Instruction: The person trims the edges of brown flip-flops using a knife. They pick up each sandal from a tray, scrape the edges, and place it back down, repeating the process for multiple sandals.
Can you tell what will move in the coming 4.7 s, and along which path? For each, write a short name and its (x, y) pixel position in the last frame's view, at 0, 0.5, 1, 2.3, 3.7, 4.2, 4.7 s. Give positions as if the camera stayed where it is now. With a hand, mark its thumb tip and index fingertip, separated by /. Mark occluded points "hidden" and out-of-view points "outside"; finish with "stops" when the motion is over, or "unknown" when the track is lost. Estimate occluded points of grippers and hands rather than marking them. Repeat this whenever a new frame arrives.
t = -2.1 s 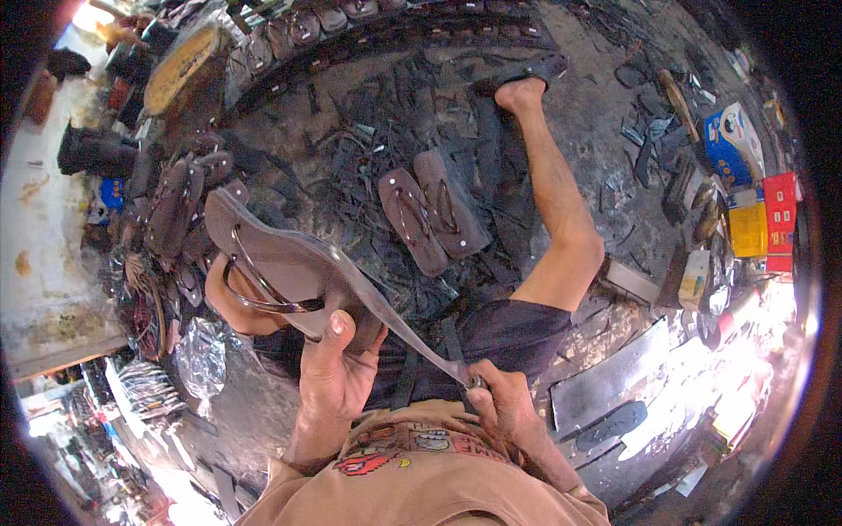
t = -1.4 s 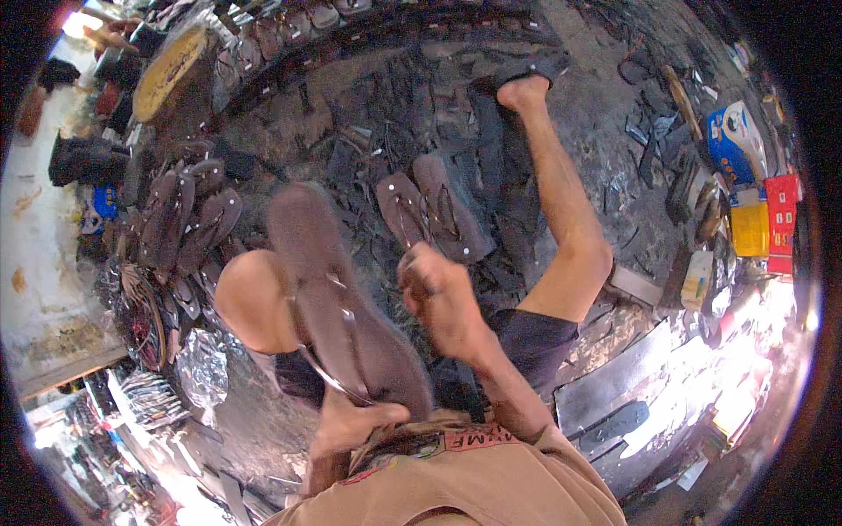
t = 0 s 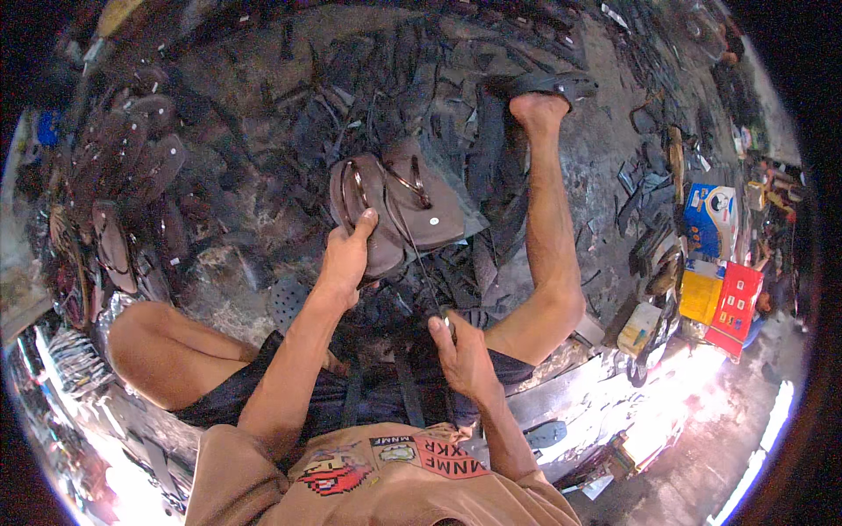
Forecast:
long knife: (421, 263) (398, 219) (379, 167) (407, 300) (370, 457) (607, 278) (378, 369)
brown flip-flop: (364, 210) (367, 209) (364, 203) (323, 485) outside (218, 452) (295, 385)
brown flip-flop: (421, 195) (424, 190) (424, 181) (433, 224) stops
left hand: (373, 209)/(376, 229) (381, 218)/(390, 233) (376, 204)/(383, 224) (242, 391)/(261, 327) (372, 525)/(352, 479) (281, 408)/(201, 331) (344, 419)/(325, 361)
right hand: (434, 320)/(445, 332) (408, 265)/(424, 258) (394, 228)/(398, 206) (423, 426)/(419, 390) (441, 482)/(443, 457) (577, 324)/(548, 316) (425, 434)/(436, 420)

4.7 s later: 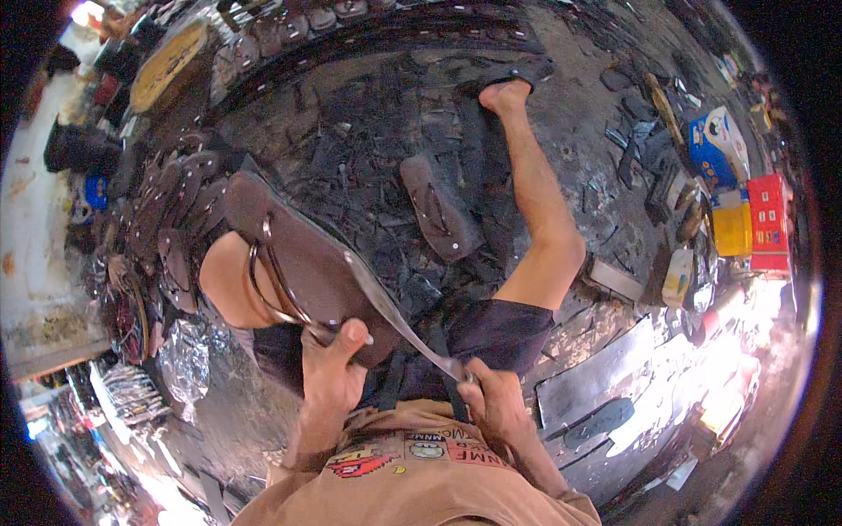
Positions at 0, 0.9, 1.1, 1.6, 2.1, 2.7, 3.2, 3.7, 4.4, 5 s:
long knife: (401, 325) (283, 160) (356, 108) (373, 322) (295, 258) (410, 315) (532, 316) (616, 312) (625, 152) (379, 351)
brown flip-flop: (305, 270) (313, 288) (337, 278) (315, 368) (354, 367) (270, 240) (309, 263) hidden hidden hidden
brown flip-flop: (439, 208) (439, 208) (439, 208) (439, 208) (439, 208) (439, 208) (439, 208) (439, 208) (404, 253) (330, 362)
left hand: (354, 329)/(343, 293) (365, 384)/(330, 341) (382, 378)/(346, 328) (278, 293)/(296, 276) (349, 328)/(334, 293) (305, 257)/(309, 234) (379, 341)/(354, 298) (388, 185)/(393, 155) (383, 243)/(349, 199) (287, 311)/(294, 293)
right hand: (453, 387)/(466, 377) (331, 194)/(337, 209) (356, 183)/(341, 205) (438, 380)/(442, 363) (391, 272)/(408, 269) (451, 375)/(450, 363) (412, 317)/(422, 312) (660, 297)/(636, 293) (478, 245)/(496, 218) (445, 401)/(448, 391)

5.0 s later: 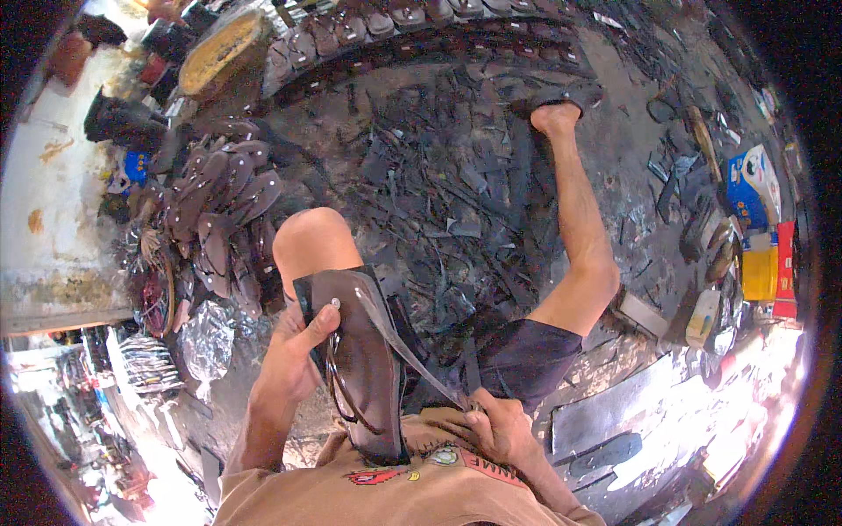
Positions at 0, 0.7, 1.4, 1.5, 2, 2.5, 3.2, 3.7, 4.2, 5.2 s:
long knife: (410, 358) (395, 389) (621, 236) (535, 354) (414, 335) (375, 273) (433, 141) (400, 287) (374, 278) (452, 314)
brown flip-flop: (358, 362) (353, 414) (293, 180) (327, 231) (328, 262) (355, 286) (393, 270) (367, 348) (364, 357) (339, 236)
left hand: (330, 308)/(338, 291) (355, 391)/(347, 354) (339, 280)/(321, 239) (366, 294)/(365, 252) (379, 340)/(368, 304) (402, 356)/(385, 316) (416, 350)/(406, 330) (318, 282)/(344, 273) (346, 285)/(351, 266) (363, 250)/(371, 234)
right hand: (467, 414)/(471, 405) (469, 435)/(470, 416) (582, 300)/(558, 290) (537, 356)/(527, 337) (468, 386)/(483, 378) (452, 321)/(456, 305) (433, 184)/(407, 210) (465, 359)/(462, 345) (455, 319)/(476, 314) (487, 381)/(487, 368)

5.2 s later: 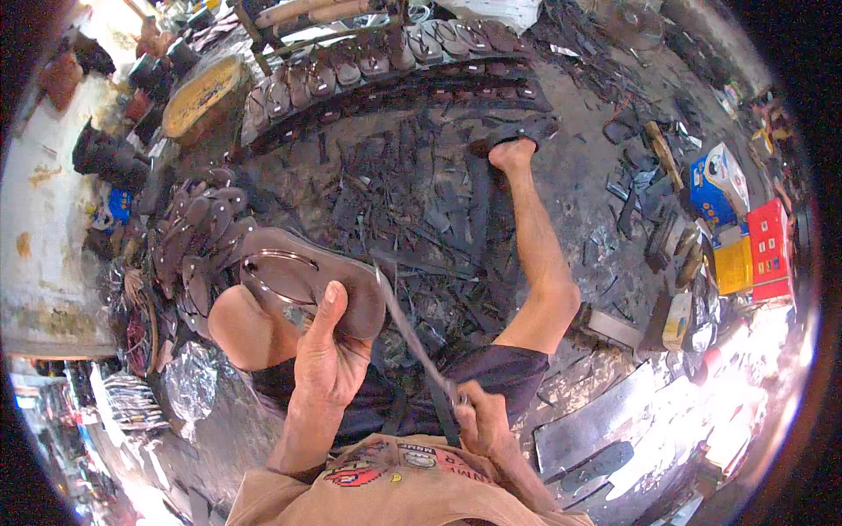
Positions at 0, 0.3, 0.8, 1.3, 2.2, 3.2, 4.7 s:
long knife: (417, 345) (398, 335) (322, 320) (288, 260) (518, 207) hidden hidden
brown flip-flop: (311, 280) (314, 293) (308, 309) (308, 317) hidden hidden hidden
long rubber sheet of flip-flops: (388, 57) (388, 57) (388, 57) (388, 57) (388, 57) (354, 124) (406, 218)
left hand: (328, 288)/(334, 274) (347, 323)/(343, 299) (354, 365)/(345, 330) (347, 383)/(336, 347) (212, 194)/(227, 196) (331, 251)/(326, 263) (339, 319)/(333, 296)
right hand: (455, 402)/(455, 392) (454, 380)/(467, 374) (397, 351)/(406, 347) (342, 291)/(361, 296) (499, 232)/(503, 239) (567, 348)/(595, 337) (387, 324)/(384, 285)

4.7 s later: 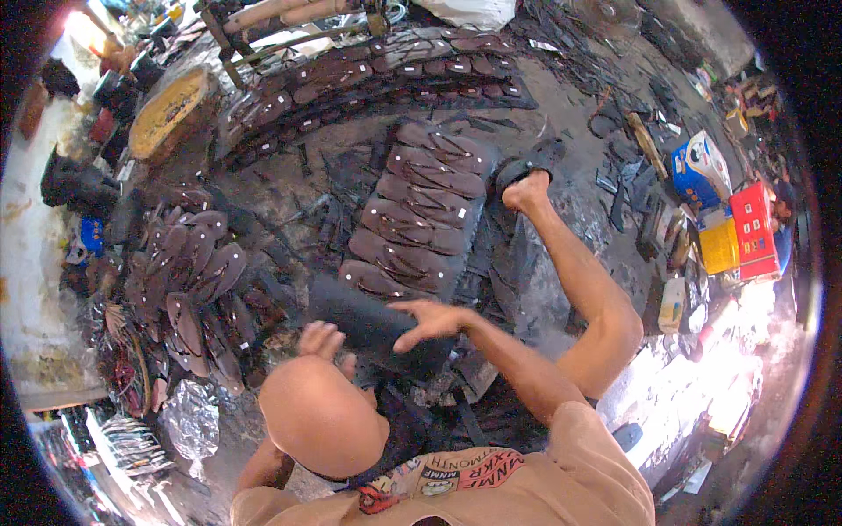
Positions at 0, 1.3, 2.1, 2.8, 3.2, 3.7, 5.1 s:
long knife: hidden hidden hidden hidden (593, 359) (562, 421) (634, 320)
long rubber sheet of flip-flops: (410, 237) (392, 188) (321, 266) (382, 86) (527, 182) (509, 189) (514, 193)
left hand: (351, 350)/(344, 328) (387, 234)/(351, 180) (198, 344)/(181, 348) (68, 266)/(75, 235) (430, 217)/(404, 211) (415, 216)/(399, 214) (419, 228)/(400, 213)
right hand: (402, 349)/(390, 306) (396, 250)/(419, 216) (392, 216)/(402, 222) (638, 60)/(644, 59) (585, 376)/(601, 375) (573, 402)/(585, 402) (619, 350)/(630, 341)

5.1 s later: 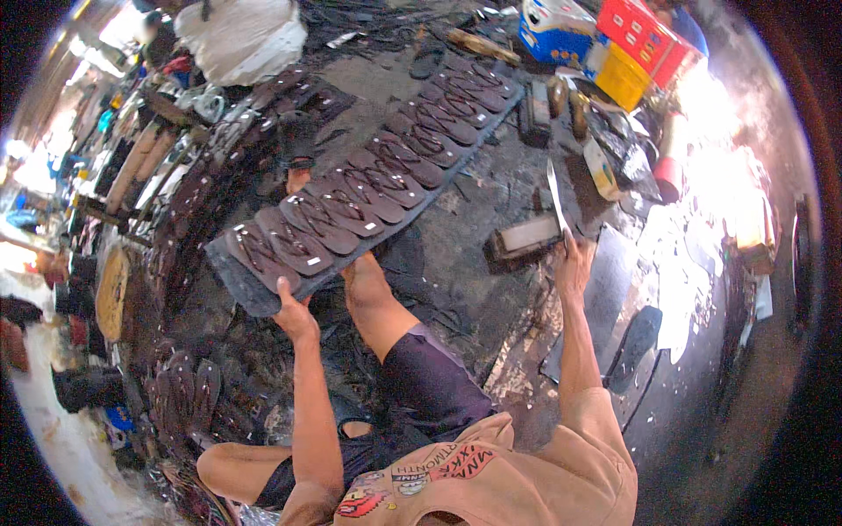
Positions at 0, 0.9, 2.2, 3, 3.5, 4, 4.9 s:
long knife: (559, 213) (347, 385) (361, 366) (316, 359) (286, 333) (238, 324) (367, 443)
long rubber sheet of flip-flops: (375, 184) (298, 261) (328, 245) (300, 266) (296, 265) (306, 258) (306, 258)
brown flip-flop with white label: (262, 259) (267, 323) (265, 346) (272, 359) (267, 357) (251, 413) (300, 462)
left hand: (281, 281)/(269, 277) (286, 372)/(304, 386) (271, 346)/(291, 354) (283, 369)/(305, 379) (277, 369)/(298, 376) (278, 441)/(301, 433) (241, 441)/(255, 424)
right hand: (564, 252)/(569, 235) (369, 412)/(387, 412) (382, 404)/(392, 397) (332, 378)/(322, 363) (313, 362)/(318, 347) (249, 355)/(266, 380) (431, 466)/(436, 449)

